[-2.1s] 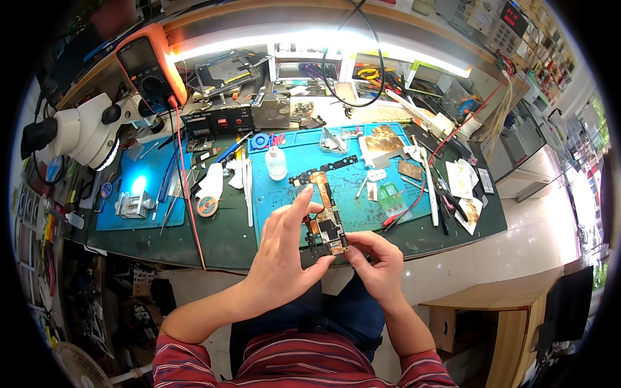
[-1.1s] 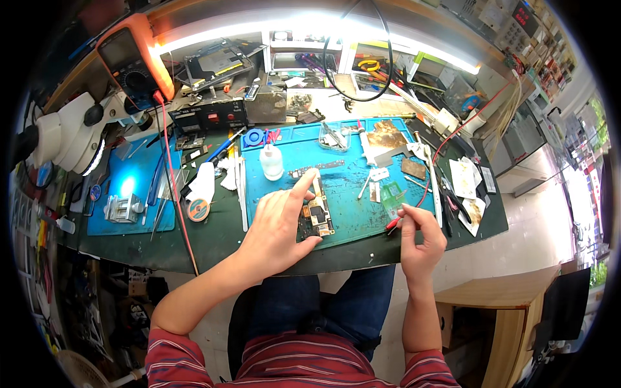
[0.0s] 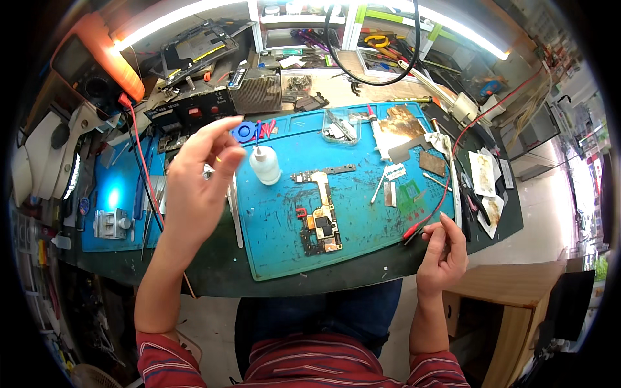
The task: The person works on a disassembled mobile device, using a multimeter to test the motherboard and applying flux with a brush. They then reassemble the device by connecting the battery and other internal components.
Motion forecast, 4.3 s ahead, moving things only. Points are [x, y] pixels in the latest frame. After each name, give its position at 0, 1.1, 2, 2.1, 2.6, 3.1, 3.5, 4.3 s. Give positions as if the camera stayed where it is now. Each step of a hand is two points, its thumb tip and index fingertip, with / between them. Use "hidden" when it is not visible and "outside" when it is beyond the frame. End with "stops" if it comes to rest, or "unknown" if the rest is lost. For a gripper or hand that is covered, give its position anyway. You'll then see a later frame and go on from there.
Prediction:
left hand: [246, 151]/[236, 122] [249, 153]/[218, 107] stops
right hand: [437, 229]/[439, 215] [323, 258]/[333, 211] [315, 265]/[324, 211] [314, 271]/[319, 216] [314, 268]/[317, 218] [322, 240]/[336, 192] [322, 242]/[334, 198] [315, 218]/[330, 174]

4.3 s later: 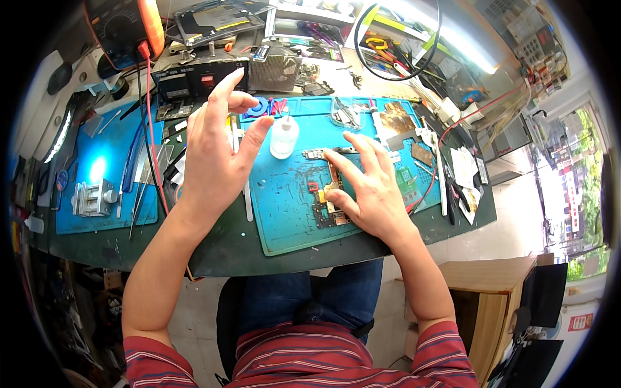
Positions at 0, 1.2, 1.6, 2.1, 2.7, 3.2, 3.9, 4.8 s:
left hand: [270, 120]/[242, 75] [268, 120]/[240, 74] [267, 119]/[239, 74] [267, 120]/[240, 75] [265, 118]/[238, 74] [265, 119]/[237, 74] [258, 121]/[235, 72] [196, 226]/[203, 232]
right hand: [320, 195]/[334, 155] [336, 246]/[333, 194] [338, 260]/[335, 203] [325, 249]/[324, 196] [334, 228]/[342, 182] [339, 253]/[346, 202] [348, 240]/[358, 207] [439, 186]/[443, 178]

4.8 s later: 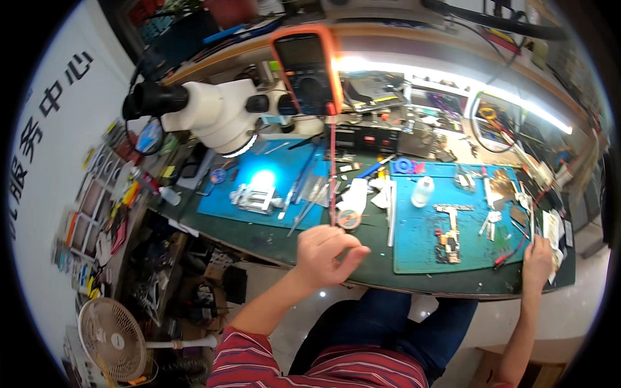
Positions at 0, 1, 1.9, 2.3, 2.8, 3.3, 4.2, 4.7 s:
small translucent squeeze bottle with tethered cap: [170, 196] [161, 198] [217, 250] [225, 264] [240, 259] [290, 272] [295, 293] [297, 291]
blue toothbrush: [305, 178] [305, 178] [305, 178] [305, 178] [345, 240] [387, 305] [356, 322] [355, 320]
left hand: [354, 238]/[357, 244] [168, 193]/[155, 193] [227, 252]/[206, 234] [238, 268]/[212, 247] [250, 262]/[224, 239] [296, 279]/[284, 252] [283, 295]/[298, 287] [283, 294]/[298, 285]
right hand: [533, 246]/[537, 238] [536, 240]/[540, 235] [523, 236]/[525, 225] [323, 219]/[318, 210] [296, 169]/[300, 164] [401, 312]/[381, 316] [372, 326]/[353, 322] [371, 324]/[353, 321]

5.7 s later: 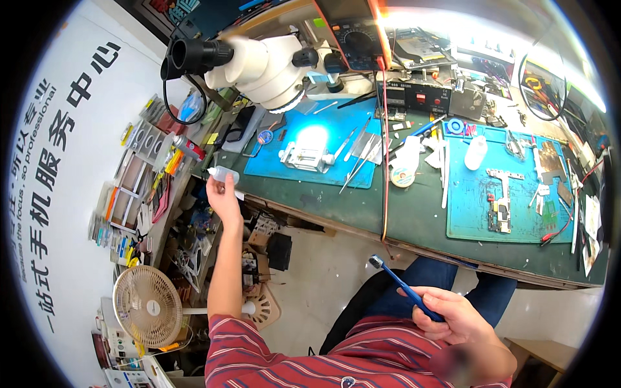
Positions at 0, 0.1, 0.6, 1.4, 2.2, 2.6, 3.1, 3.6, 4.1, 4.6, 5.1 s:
small translucent squeeze bottle with tethered cap: [223, 176] [225, 165] [235, 162] stops
blue toothbrush: [407, 290] [419, 286] [545, 253] [529, 245] [527, 248] [521, 245] [522, 240] [523, 239] [523, 240] [522, 229] [518, 240]
left hand: [233, 176]/[222, 171] [233, 166]/[226, 164] [352, 214]/[334, 180] [488, 240]/[502, 198] [488, 236]/[500, 193] [489, 237]/[500, 183] stops
right hand: [427, 297]/[404, 292] [439, 297]/[416, 290] [541, 278]/[548, 256] [536, 273]/[538, 250] [532, 276]/[535, 253] [528, 272]/[528, 247] [529, 268]/[526, 243] [536, 265]/[531, 242] [537, 272]/[533, 246] [537, 265]/[531, 240] [539, 265]/[533, 242]

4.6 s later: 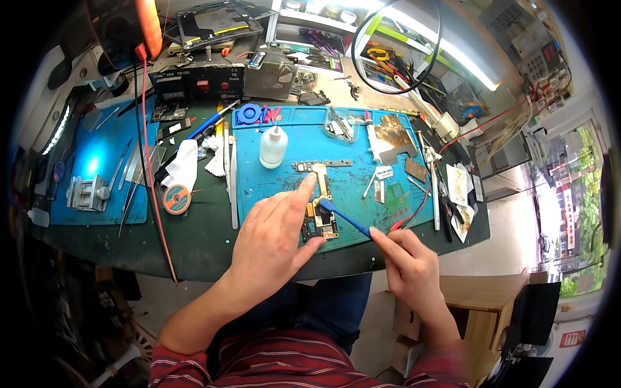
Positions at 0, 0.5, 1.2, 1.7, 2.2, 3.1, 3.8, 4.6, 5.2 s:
blue toothbrush: [359, 226] [356, 238] [357, 224] [368, 205] [362, 222] [371, 237] [370, 206] [358, 238] [373, 242]
right hand: [391, 258]/[375, 237] [394, 257]/[378, 239] [392, 241]/[376, 220] [386, 240]/[371, 219] [390, 242]/[377, 220] [396, 254]/[384, 234] [387, 236]/[378, 213] [385, 255]/[372, 234] [393, 257]/[383, 237]

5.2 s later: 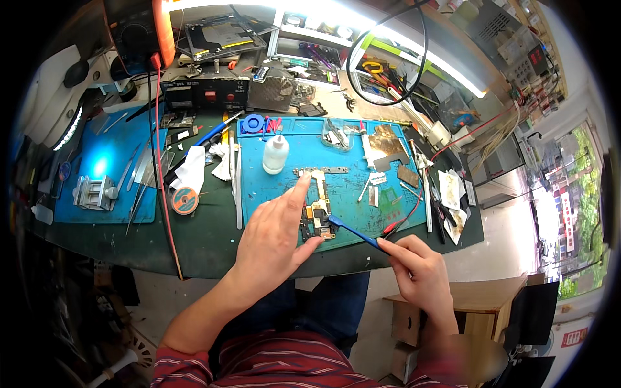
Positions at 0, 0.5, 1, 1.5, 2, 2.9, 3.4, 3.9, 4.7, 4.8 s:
blue toothbrush: [368, 240] [360, 240] [427, 207] [368, 234] [442, 198] [436, 203] stops
red and black power leads with alligator clips: [390, 229] [390, 229] [390, 229] [390, 229] [390, 229] [383, 213] [371, 204] [368, 204] [358, 208] [359, 208]
right hand: [388, 256]/[378, 237] [384, 255]/[371, 236] [432, 230]/[433, 211] [387, 258]/[377, 240] [442, 225]/[447, 207] [375, 220]/[378, 210] [363, 209]/[362, 199] [359, 206]/[360, 199] [352, 208]/[353, 203] [352, 208]/[353, 203]

